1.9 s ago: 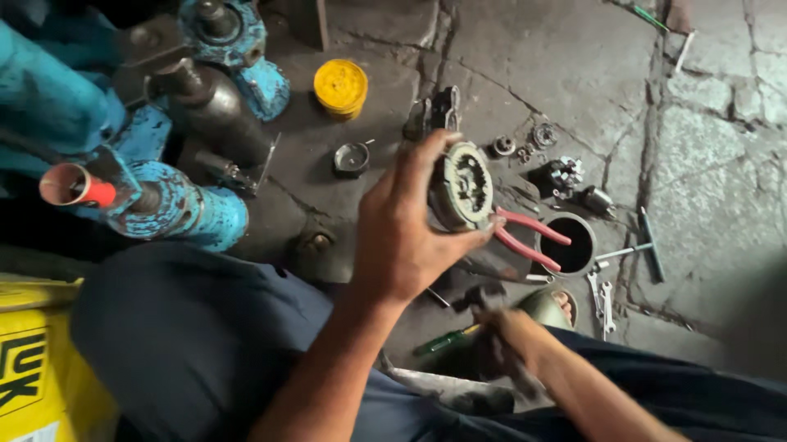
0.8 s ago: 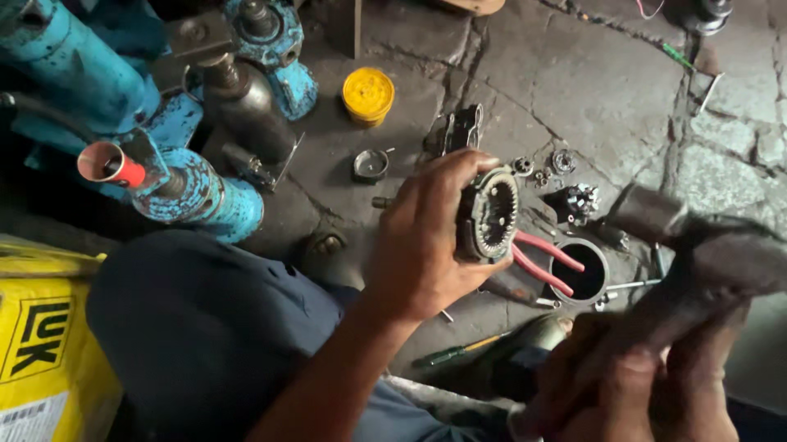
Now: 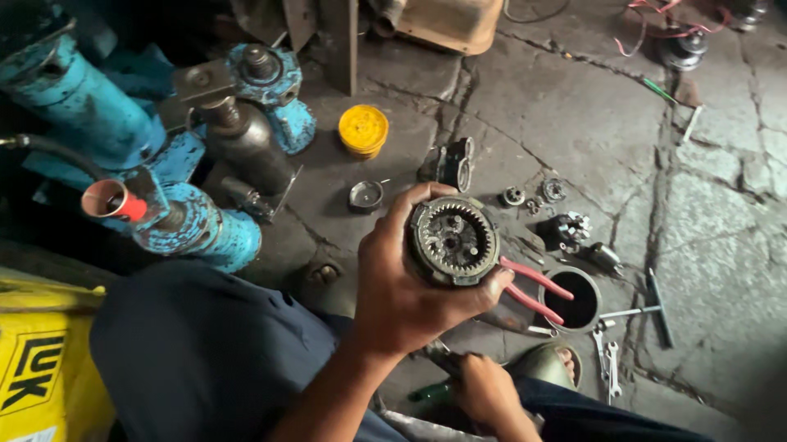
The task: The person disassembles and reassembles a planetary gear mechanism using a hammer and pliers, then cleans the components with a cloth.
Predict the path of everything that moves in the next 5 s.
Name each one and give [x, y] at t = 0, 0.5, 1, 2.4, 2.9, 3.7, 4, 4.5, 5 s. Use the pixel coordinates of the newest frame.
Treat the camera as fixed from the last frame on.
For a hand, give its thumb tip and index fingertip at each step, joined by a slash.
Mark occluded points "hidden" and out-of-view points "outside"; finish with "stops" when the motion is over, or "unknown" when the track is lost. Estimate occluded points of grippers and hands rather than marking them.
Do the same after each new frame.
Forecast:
planetary gear assembly with shaft: [454, 239] [455, 230] [454, 227] [375, 203] [380, 202] [417, 214] [436, 227] [451, 223] [449, 230]
metal-handled claw hammer: [446, 361] [438, 351] [438, 342] stops
small metal ring: hidden hidden hidden [471, 285] [494, 267] [510, 249] stops
left hand: [505, 279]/[459, 197] [500, 238]/[473, 209] [438, 207]/[455, 227] [326, 181]/[404, 193] [331, 178]/[408, 196] [384, 189]/[431, 202] [405, 199]/[443, 213] [431, 195]/[481, 227] [418, 200]/[457, 222]
right hand: [459, 383]/[465, 366] [423, 322]/[422, 303] [444, 280]/[472, 248] [471, 309]/[494, 285] [496, 283]/[503, 256] [426, 291]/[418, 274] [451, 266]/[431, 280] [471, 265]/[453, 273] [468, 270]/[440, 280]

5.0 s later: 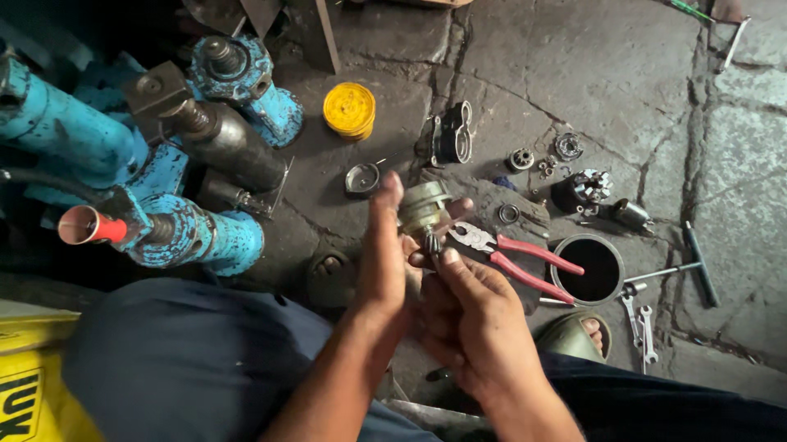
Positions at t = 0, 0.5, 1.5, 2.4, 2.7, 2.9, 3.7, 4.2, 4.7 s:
planetary gear assembly with shaft: [424, 209] [429, 207] [451, 221] [443, 201] [423, 194] [418, 193] [481, 218] [473, 218] [466, 216]
left hand: [384, 182]/[437, 197] [390, 175]/[437, 187] [419, 203]/[475, 215] [397, 167]/[453, 191] [370, 164]/[463, 188] [361, 169]/[456, 189] [468, 199]/[478, 220] [445, 193]/[467, 227] [434, 189]/[475, 208]
right hand: [451, 251]/[421, 266] [439, 267]/[439, 246] [459, 264]/[438, 259] [468, 269]/[441, 250] [451, 288]/[442, 231] [451, 292]/[447, 241] [473, 252]/[467, 253] [460, 258]/[465, 251] [481, 246]/[473, 270]

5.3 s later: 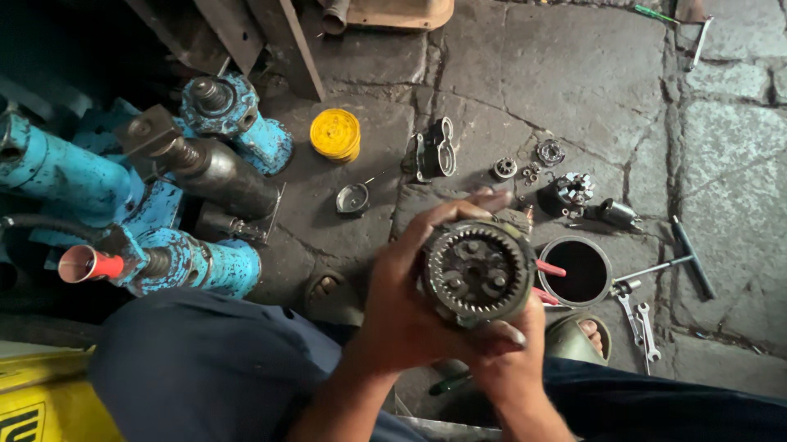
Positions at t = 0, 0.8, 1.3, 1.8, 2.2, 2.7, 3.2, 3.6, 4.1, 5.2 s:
planetary gear assembly with shaft: [477, 270] [420, 233] [456, 275] [446, 244] [485, 252] [405, 229] [408, 237] [402, 246] [368, 226] [438, 226]
red-handled pliers: [547, 276] [547, 276] [547, 276] [547, 276] [547, 276] [547, 276] [547, 276] [480, 262] [470, 303] [562, 383]
left hand: [521, 356]/[476, 204] [381, 210]/[453, 244] [422, 276]/[428, 265] [416, 259]/[452, 233] [499, 290]/[430, 221] [421, 255]/[399, 196] [360, 246]/[400, 196] [379, 222]/[394, 220] [339, 204]/[359, 209] [395, 202]/[445, 192]
right hand: [456, 310]/[464, 279] [454, 280]/[423, 271] [496, 262]/[489, 255] [555, 225]/[539, 232] [493, 248]/[467, 234] [455, 284]/[442, 310] [508, 269]/[486, 290] [512, 299]/[535, 241] [509, 349]/[520, 321] [530, 352]/[566, 344]

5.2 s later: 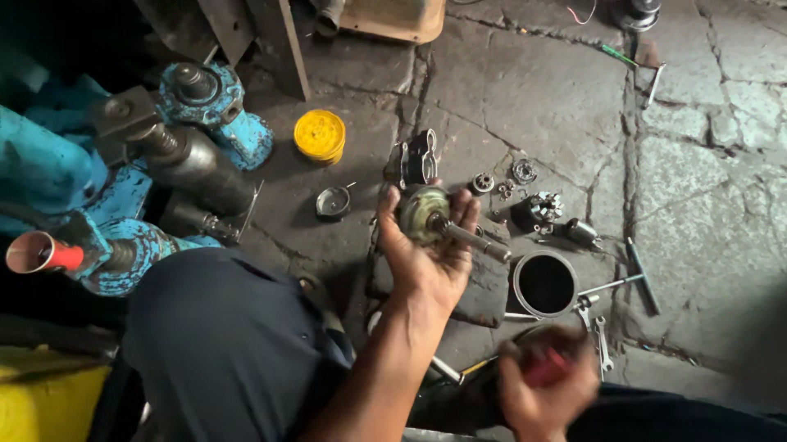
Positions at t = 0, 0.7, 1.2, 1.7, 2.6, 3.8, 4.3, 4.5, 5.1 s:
planetary gear assembly with shaft: [427, 216] [430, 208] [435, 212] [435, 205] [432, 210] [421, 204] [414, 205] [419, 199] [407, 198]
red-handled pliers: [545, 365] [608, 418] [518, 302] [591, 414] [605, 420] [615, 404] [501, 299] [509, 303] [531, 317]
left hand: [387, 188]/[436, 184] [392, 180]/[448, 185] [410, 193]/[461, 189] [408, 187]/[454, 182] [405, 190]/[448, 188] [390, 190]/[436, 180] [379, 186]/[428, 177] [375, 186]/[433, 180] [374, 189]/[418, 177]
right hand: [504, 342]/[539, 334] [543, 366]/[556, 367] [497, 337]/[527, 325] [531, 354]/[552, 367] [497, 336]/[524, 339] [499, 314]/[517, 318] [472, 316]/[507, 306] [483, 318]/[509, 315] [490, 335]/[512, 330]

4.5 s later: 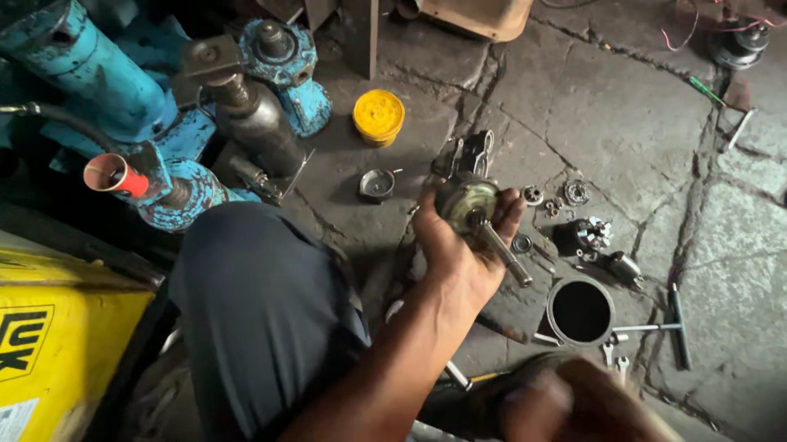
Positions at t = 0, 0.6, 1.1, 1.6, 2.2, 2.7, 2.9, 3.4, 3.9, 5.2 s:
planetary gear assembly with shaft: [469, 205] [458, 201] [501, 225] [549, 279] [494, 243] [428, 299] [415, 319] [384, 366] [563, 286] [532, 273]
red-handled pliers: [541, 327] [563, 346] [582, 364] [553, 333] [497, 340] [533, 337] stops
left hand: [428, 184]/[487, 190] [428, 186]/[474, 183] [469, 224]/[473, 153] [574, 385]/[490, 181] [441, 201]/[510, 219] [434, 274]/[441, 255] [479, 298]/[490, 280] [531, 306]/[554, 283] [550, 278]/[571, 245] [516, 251]/[540, 227]
right hand: [506, 336]/[533, 340] [511, 355]/[535, 356] [520, 363]/[563, 353] [505, 349]/[529, 336] [484, 340]/[505, 300] [484, 352]/[476, 330] [481, 347]/[466, 329] [501, 330]/[470, 320] [600, 297]/[561, 275] [550, 296]/[537, 284]

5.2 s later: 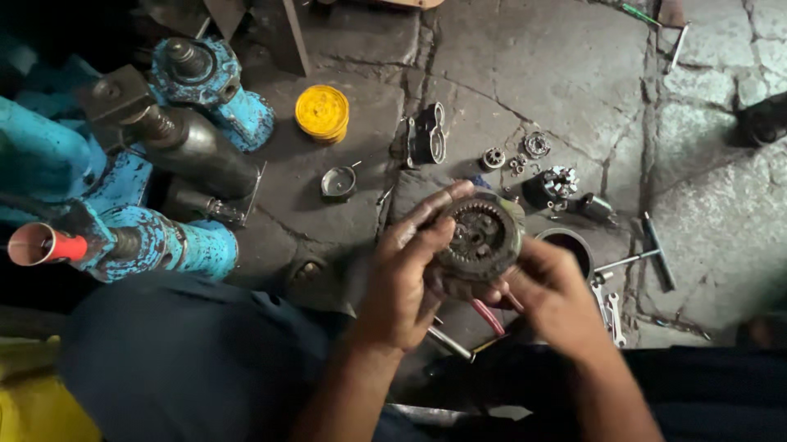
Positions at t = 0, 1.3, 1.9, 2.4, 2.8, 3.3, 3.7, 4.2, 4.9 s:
planetary gear assembly with shaft: [477, 237] [439, 231] [455, 240] [457, 257] [464, 263] [459, 261] [455, 246] [467, 244] [462, 313]
left hand: [444, 221]/[471, 188] [405, 201]/[437, 218] [451, 259]/[452, 202] [463, 288]/[454, 213] [466, 299]/[468, 223] [462, 290]/[464, 223] [456, 262]/[448, 204] [467, 267]/[454, 205] [474, 349]/[484, 291]
right hand: [503, 254]/[491, 245] [462, 266]/[485, 261] [504, 262]/[509, 249] [518, 310]/[526, 262] [493, 287]/[504, 236] [489, 282]/[501, 234] [501, 272]/[502, 233] [529, 258]/[539, 237] [493, 354]/[487, 324]

